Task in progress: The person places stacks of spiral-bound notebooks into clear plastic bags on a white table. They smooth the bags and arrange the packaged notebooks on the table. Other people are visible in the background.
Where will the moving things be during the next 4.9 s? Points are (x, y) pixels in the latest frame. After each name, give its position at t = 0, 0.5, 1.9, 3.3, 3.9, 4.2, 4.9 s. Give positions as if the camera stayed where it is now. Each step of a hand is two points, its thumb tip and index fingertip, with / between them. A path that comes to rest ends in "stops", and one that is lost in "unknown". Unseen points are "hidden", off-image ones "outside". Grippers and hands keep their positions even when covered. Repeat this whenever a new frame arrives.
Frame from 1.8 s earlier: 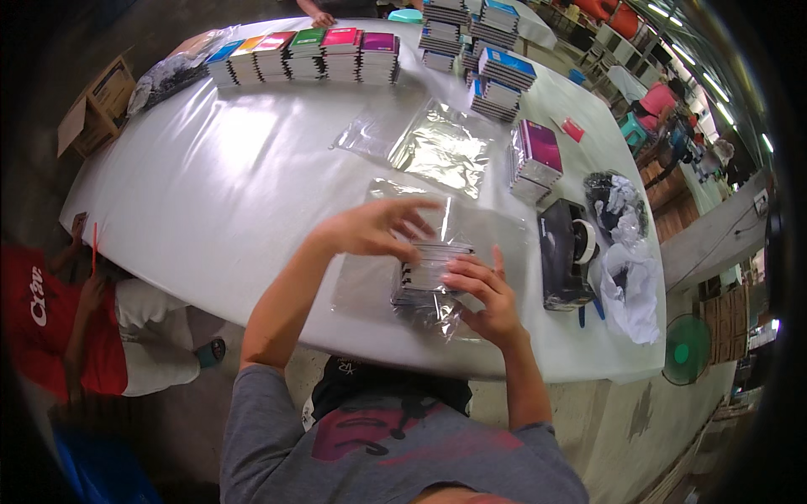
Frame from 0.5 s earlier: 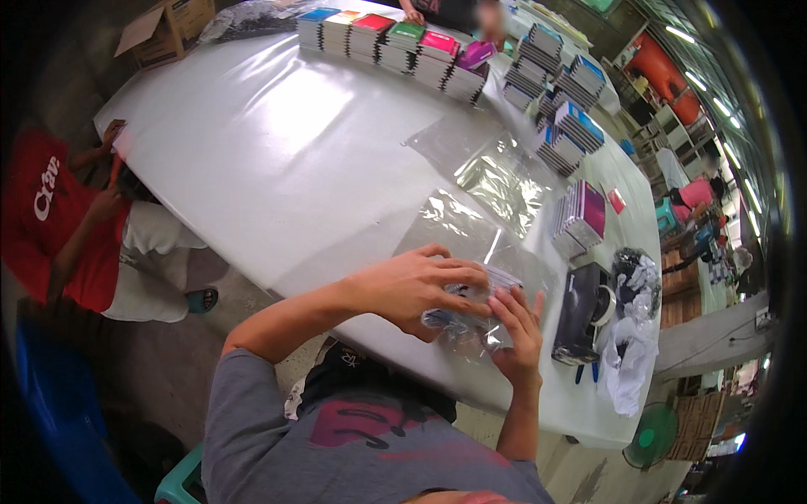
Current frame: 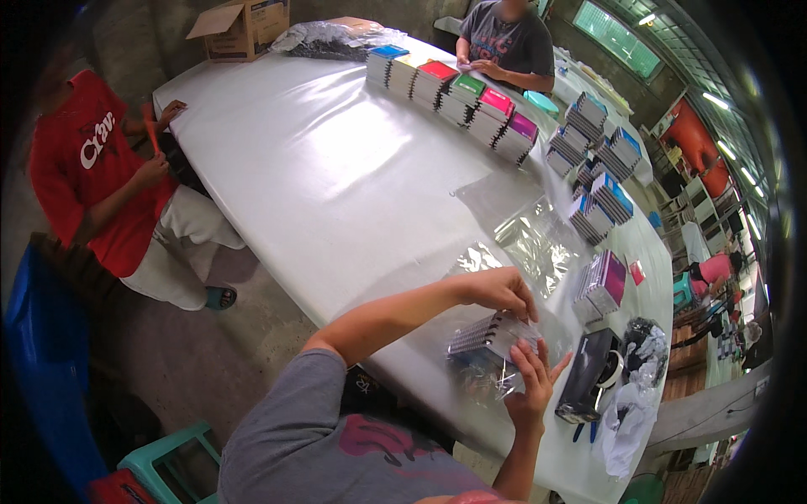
left hand: (522, 317)/(532, 320) (518, 360)/(553, 324) (458, 366)/(506, 349) (441, 369)/(502, 362) (475, 357)/(508, 359) (515, 344)/(517, 327) (518, 353)/(521, 340)
right hand: (510, 378)/(512, 354) (509, 376)/(512, 353) (594, 410)/(590, 409) (501, 335)/(527, 272) (531, 379)/(544, 330) (500, 367)/(508, 357) (507, 368)/(516, 358)

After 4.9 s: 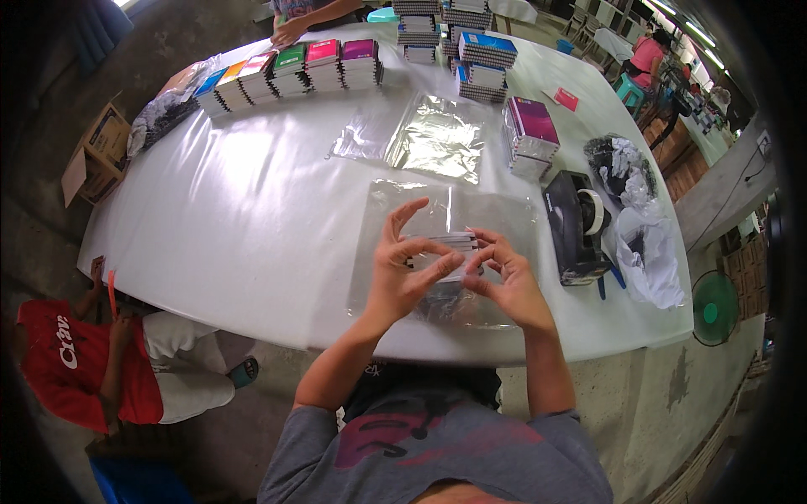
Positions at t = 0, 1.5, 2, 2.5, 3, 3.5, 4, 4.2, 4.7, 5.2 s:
left hand: (458, 266)/(453, 251) (438, 239)/(430, 232) (465, 210)/(461, 201) (455, 240)/(449, 230) (456, 244)/(449, 199) (450, 271)/(460, 237) (430, 282)/(458, 255) (429, 286)/(459, 258) (435, 285)/(463, 258) (428, 288)/(456, 259)
right hand: (461, 285)/(467, 268) (450, 248)/(452, 240) (466, 223)/(471, 217) (474, 229)/(480, 210) (474, 243)/(469, 233) (478, 302)/(464, 283) (542, 246)/(549, 198) (600, 241)/(613, 228) (611, 249)/(603, 256) (609, 299)/(604, 299)

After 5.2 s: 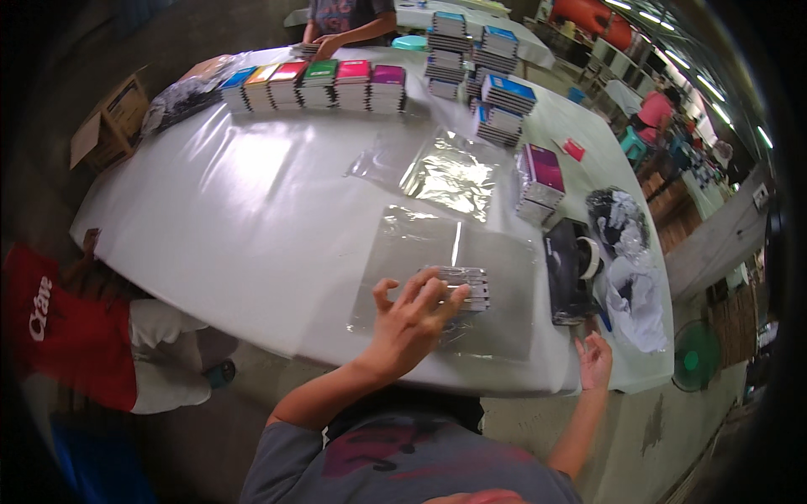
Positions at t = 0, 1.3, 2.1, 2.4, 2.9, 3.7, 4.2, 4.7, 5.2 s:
left hand: (435, 313)/(465, 289) (445, 317)/(466, 284) (476, 313)/(492, 252) (437, 331)/(413, 240) (444, 325)/(433, 309) (418, 356)/(422, 292) (416, 335)/(458, 299) (418, 333)/(459, 299) (410, 337)/(474, 307)
right hand: (595, 340)/(590, 340) (468, 306)/(446, 317) (400, 364)/(412, 368) (466, 325)/(472, 284) (468, 322)/(478, 312) (464, 347)/(466, 303) (481, 351)/(464, 313) (469, 248)/(462, 239) (601, 297)/(608, 294)

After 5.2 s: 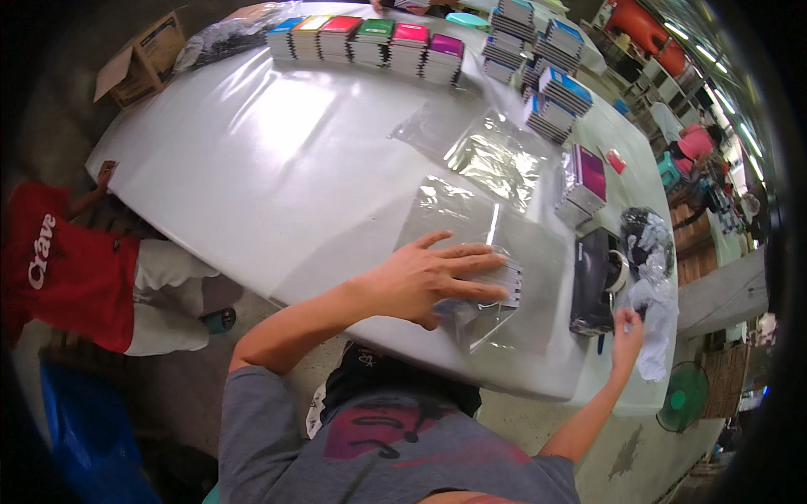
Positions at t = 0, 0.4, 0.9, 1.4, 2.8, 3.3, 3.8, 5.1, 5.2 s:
plastic-wrapped stack of spiral notebooks: (482, 289) (480, 283) (480, 285) (478, 283) (466, 283) (469, 282) (472, 283) (482, 283) (482, 285)
left hand: (433, 315)/(505, 297) (428, 313)/(498, 295) (426, 313)/(496, 297) (418, 318)/(498, 297) (502, 272)/(505, 261) (491, 274)/(479, 206) (498, 251)/(482, 246) (468, 291)/(496, 214) (466, 292)/(493, 234)
right hand: (616, 310)/(623, 309) (615, 310)/(609, 314) (605, 329)/(600, 330) (519, 281)/(534, 205) (483, 283)/(547, 226) (497, 256)/(529, 212) (490, 268)/(489, 253) (501, 272)/(495, 264) (502, 284)/(493, 273)

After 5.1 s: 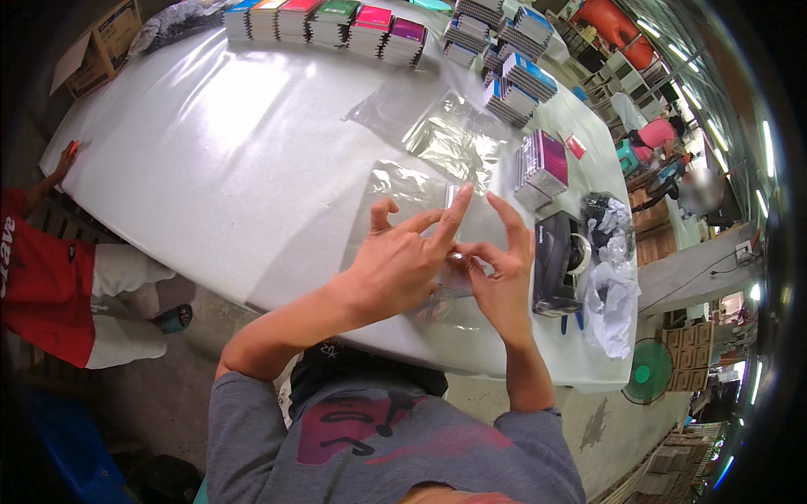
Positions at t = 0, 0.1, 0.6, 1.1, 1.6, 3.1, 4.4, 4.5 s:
plastic-wrapped stack of spiral notebooks: (448, 271) (448, 272) (448, 270) (445, 271) (445, 269) (445, 270) (476, 273) (483, 276)
left hand: (433, 279)/(464, 201) (431, 280)/(460, 221) (421, 278)/(449, 267) (419, 279)/(443, 264) (422, 279)/(443, 265) (418, 295)/(459, 261) (443, 330)/(488, 326) (441, 338)/(488, 331)
right hand: (466, 259)/(461, 252) (469, 272)/(459, 260) (588, 287)/(600, 281) (583, 298)/(574, 303) (575, 329)/(570, 332) (447, 285)/(424, 295) (505, 303)/(485, 270) (498, 302)/(493, 264)

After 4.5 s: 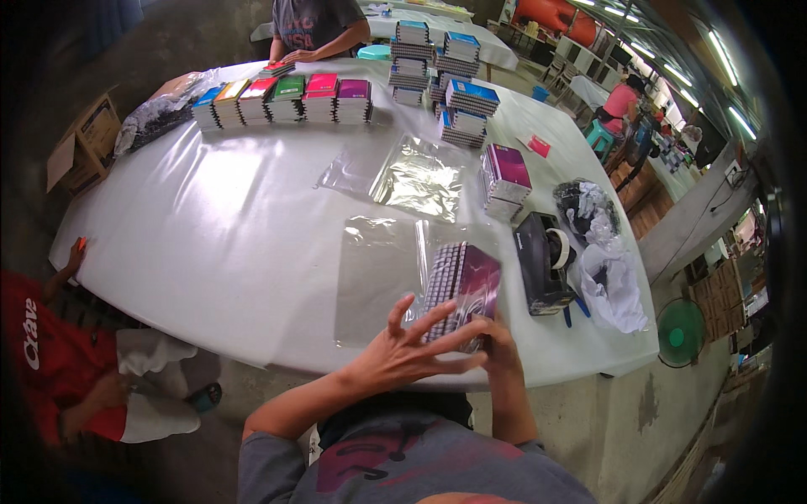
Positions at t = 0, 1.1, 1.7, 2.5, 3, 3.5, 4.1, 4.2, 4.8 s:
plastic-wrapped stack of spiral notebooks: (460, 294) (527, 143) (514, 160) (499, 165) stops
blue-covered stack of spiral notebooks: (472, 98) (472, 98) (472, 98) (472, 96) (476, 98) (475, 96) (464, 80) (453, 67) (425, 248)
left hand: (438, 360)/(473, 342) (441, 298)/(422, 251) unknown
right hand: (481, 314)/(473, 281) (546, 135)/(538, 137) (533, 148)/(532, 141) (444, 115)/(454, 89) (451, 110)/(460, 78) (462, 106)/(471, 84) (457, 95)/(462, 72) (449, 86)/(458, 62) (446, 301)/(422, 282)

